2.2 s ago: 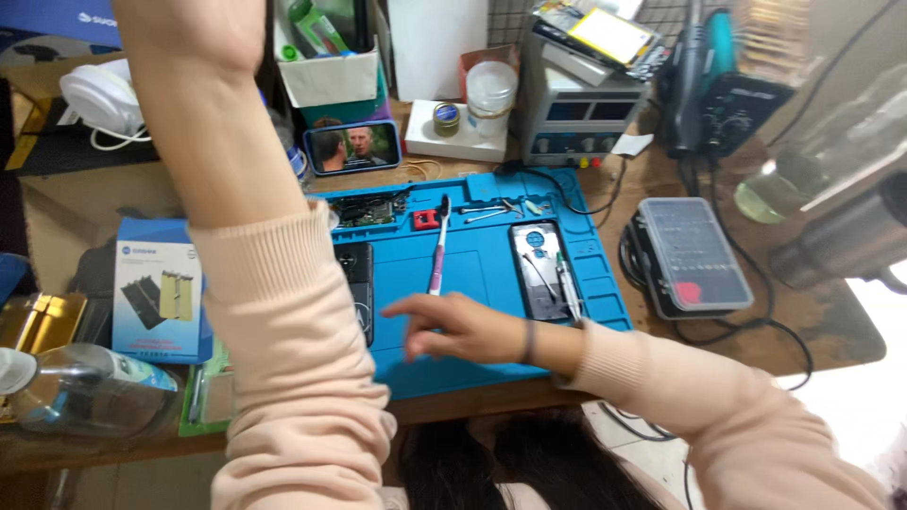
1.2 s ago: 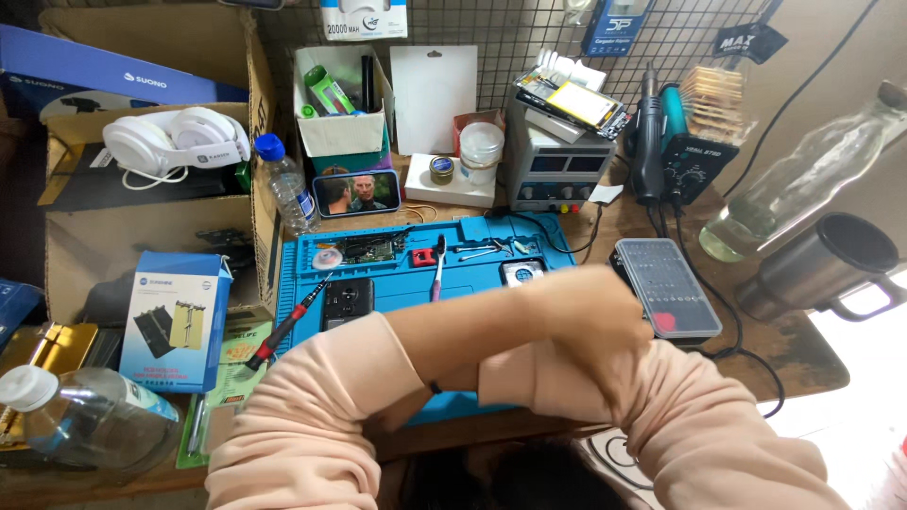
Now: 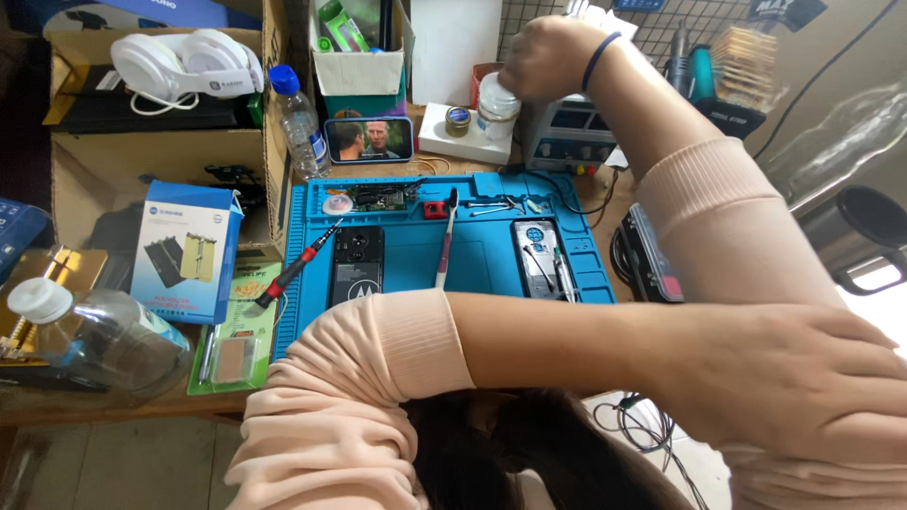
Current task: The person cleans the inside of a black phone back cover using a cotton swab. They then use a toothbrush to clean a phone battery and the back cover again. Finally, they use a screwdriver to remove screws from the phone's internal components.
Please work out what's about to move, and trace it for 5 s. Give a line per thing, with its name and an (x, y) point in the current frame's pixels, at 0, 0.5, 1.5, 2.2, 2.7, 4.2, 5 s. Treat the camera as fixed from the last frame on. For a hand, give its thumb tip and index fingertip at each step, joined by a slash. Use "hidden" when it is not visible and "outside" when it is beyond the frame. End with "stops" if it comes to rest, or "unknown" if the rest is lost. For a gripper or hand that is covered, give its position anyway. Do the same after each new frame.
black phone body: (357, 269) (352, 287) (386, 279) (449, 281) (459, 277) (454, 266) (454, 266)
black Motorola battery: (357, 286) (357, 296) (391, 299) (454, 302) (463, 293) (457, 277) (457, 277)
left hand: (795, 428)/outside (589, 380)/(642, 372) (340, 330)/(346, 304) (362, 323)/(366, 305) (488, 373)/(492, 371) (497, 359)/(510, 341) (455, 305)/(460, 248)
right hand: (503, 87)/(524, 82) (360, 268)/(353, 266) (420, 272)/(373, 299) (477, 276)/(435, 298) (488, 291)/(478, 276) (466, 275)/(472, 274) (486, 285)/(491, 281)

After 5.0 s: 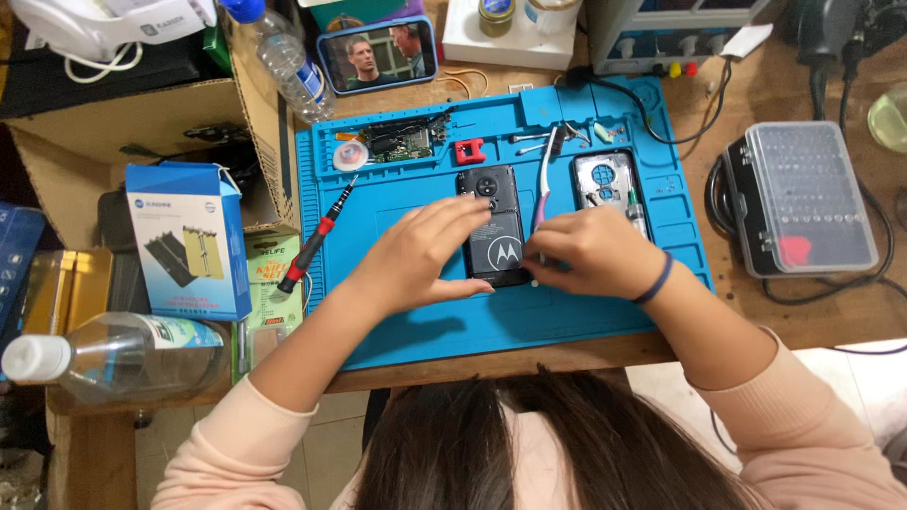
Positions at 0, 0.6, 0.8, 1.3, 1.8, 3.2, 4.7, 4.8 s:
black Motorola battery: (496, 245) (496, 245) (496, 245) (496, 245) (492, 245) (499, 221) (446, 235) (448, 237)
pink and white toothbrush: (540, 207) (540, 207) (540, 207) (540, 207) (540, 207) (540, 207) (582, 177) (554, 198)
left hand: (491, 294)/(493, 222) (493, 300)/(488, 204) (496, 300)/(489, 204) (495, 303)/(488, 205) (493, 303)/(488, 204) (475, 255)/(469, 184) (393, 193)/(471, 184) (393, 194)/(475, 185)
right hand: (528, 267)/(534, 264) (515, 266)/(517, 270) (514, 267)/(518, 269) (510, 274)/(517, 277) (512, 270)/(517, 271) (524, 224)/(506, 232) (633, 138)/(626, 141) (586, 159)/(588, 157)

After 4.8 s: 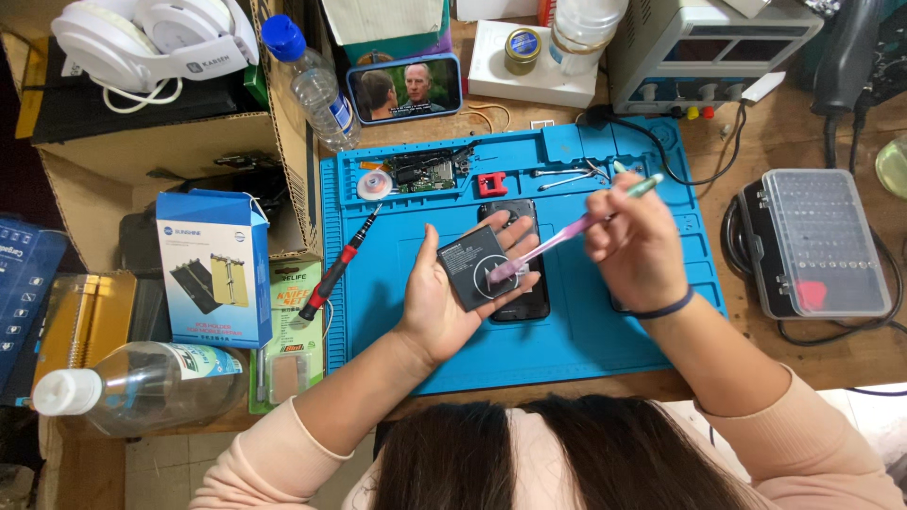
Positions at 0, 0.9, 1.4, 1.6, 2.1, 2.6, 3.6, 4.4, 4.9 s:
black Motorola battery: (478, 268) (487, 325) (477, 306) (487, 303) (493, 304) (480, 294) (492, 295) (487, 286) (461, 272)
pink and white toothbrush: (575, 228) (584, 237) (555, 270) (548, 249) (549, 253) (559, 265) (575, 220) (507, 258) (479, 247)
left hand: (428, 226)/(509, 220) (420, 239)/(521, 246) (397, 238)/(488, 234) (407, 236)/(497, 230) (430, 237)/(495, 226) (433, 234)/(476, 218) (449, 236)/(487, 218) (436, 233)/(483, 240) (358, 248)/(451, 218)
right hand: (617, 197)/(619, 195) (623, 203)/(628, 195) (581, 233)/(586, 221) (588, 220)/(590, 210) (588, 221)/(587, 216) (592, 219)/(591, 214) (628, 198)/(628, 195) (501, 316)/(493, 314) (484, 328)/(465, 297)

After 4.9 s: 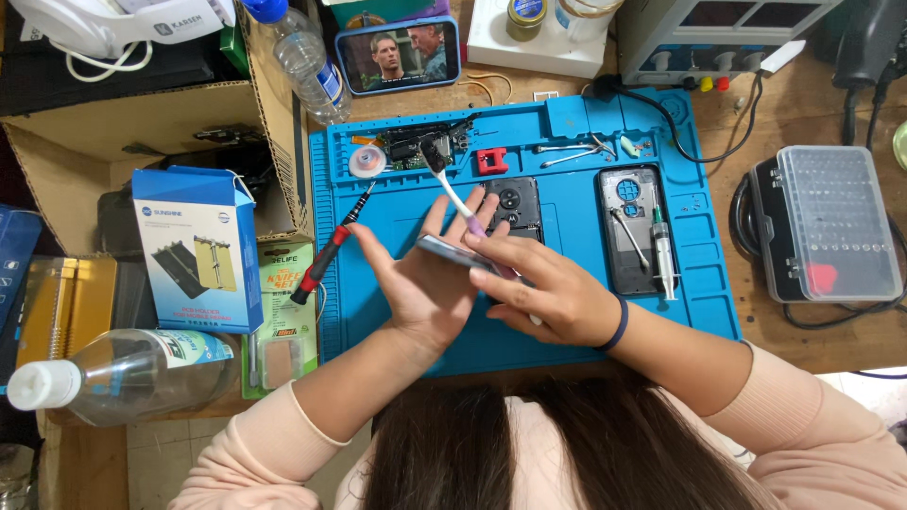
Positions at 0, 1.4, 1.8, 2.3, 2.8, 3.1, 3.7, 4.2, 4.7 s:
black Motorola battery: (459, 256) (456, 243) (438, 235) (454, 246) (455, 240) (458, 245) (449, 241) (449, 238) (515, 242)
pink and white toothbrush: (478, 229) (556, 215) (561, 255) (557, 216) (539, 230) (532, 228) (534, 261) (598, 255) (573, 268)
left hand: (348, 231)/(448, 198) (406, 197)/(482, 179) (387, 197)/(452, 177) (420, 202)/(485, 187) (405, 199)/(487, 186) (408, 197)/(492, 190) (444, 211)/(466, 195) (416, 195)/(467, 189) (509, 225)/(513, 210)
right hand: (483, 315)/(463, 284) (587, 231)/(548, 217) (584, 260)/(542, 260) (589, 231)/(550, 220) (573, 242)/(531, 236) (573, 237)/(523, 233) (566, 275)/(524, 267) (603, 265)/(574, 235) (664, 251)/(711, 279)

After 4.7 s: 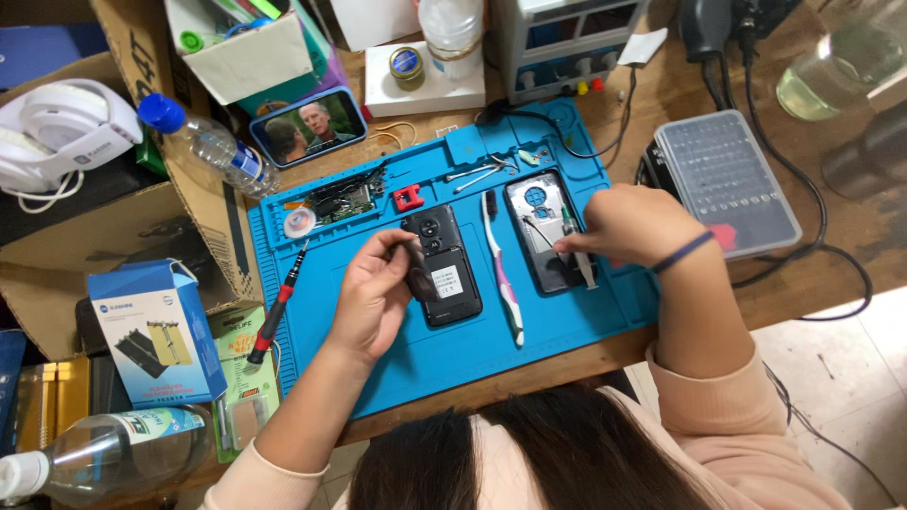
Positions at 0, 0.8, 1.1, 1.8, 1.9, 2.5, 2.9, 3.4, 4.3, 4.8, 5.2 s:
black Motorola battery: (418, 271) (501, 243) (493, 242) (489, 248) (490, 248) (488, 250) (487, 248) (487, 247) (512, 251) (559, 252) (569, 254)
cotton swab: (541, 235) (543, 229) (542, 248) hidden hidden hidden hidden (614, 217) hidden hidden hidden
small syringe with green tip: (580, 249) (580, 249) (580, 249) (580, 249) (580, 249) (580, 249) (580, 249) (580, 249) (617, 239) stops
left hand: (407, 257)/(411, 242) (495, 221)/(498, 210) (485, 226)/(489, 215) (478, 223)/(484, 217) (477, 225)/(485, 219) (479, 227)/(488, 220) (475, 225)/(483, 218) (475, 225)/(482, 218) (496, 242)/(508, 219) (545, 252)/(560, 218) (547, 255)/(562, 220)
right hand: (565, 248)/(613, 265) (556, 244)/(567, 243) (553, 262)/(563, 258) (538, 266)/(551, 268) (534, 265)/(547, 265) (538, 258)/(550, 261) (541, 260)/(550, 262) (563, 230)/(586, 249) (587, 228)/(618, 232) (568, 203)/(589, 185) (562, 207)/(576, 190)

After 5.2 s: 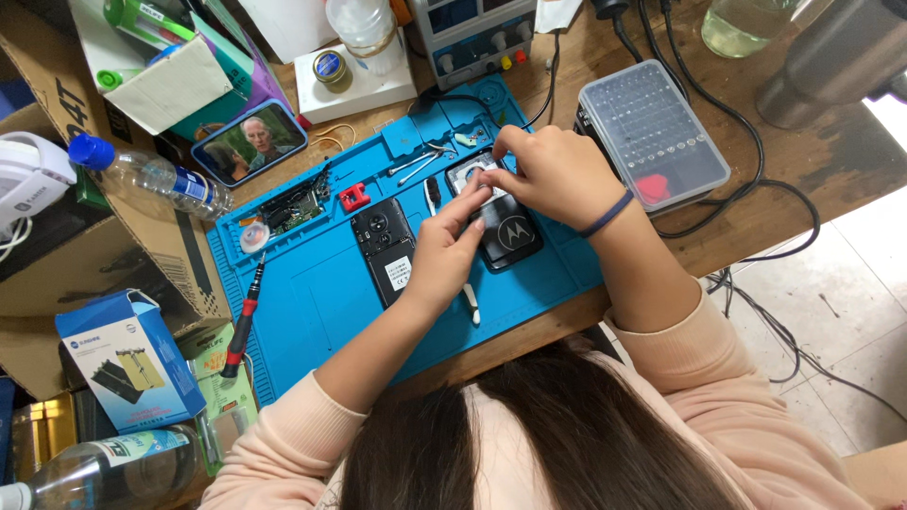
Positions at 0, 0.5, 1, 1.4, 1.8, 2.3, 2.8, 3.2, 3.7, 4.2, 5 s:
black Motorola battery: (507, 225) (491, 234) stops
pink and white toothbrush: (458, 266) (458, 266) (461, 243) (443, 258) (451, 253) stops
red and black screwdriver: (245, 315) (245, 315) (245, 312) (250, 318) (249, 285) (389, 266) (454, 237) (460, 229) (523, 228) (614, 214) (604, 204)
left hand: (482, 229)/(491, 192) (330, 237)/(322, 209) (263, 304)/(236, 293) (268, 306)/(248, 297) (254, 264)/(249, 261) (351, 257)/(356, 249) (406, 331)/(387, 308) (420, 329)/(395, 314) (420, 331)/(390, 312) (413, 334)/(384, 315) (410, 328)/(384, 317)
right hand: (490, 179)/(503, 161) (444, 301)/(446, 275) (433, 257)/(464, 254) (426, 263)/(438, 261) (444, 262)/(426, 261) (414, 283)/(381, 290) (457, 266)/(440, 232) (465, 255)/(456, 217) (548, 263)/(539, 206) (635, 223)/(624, 193) (638, 235)/(600, 196)

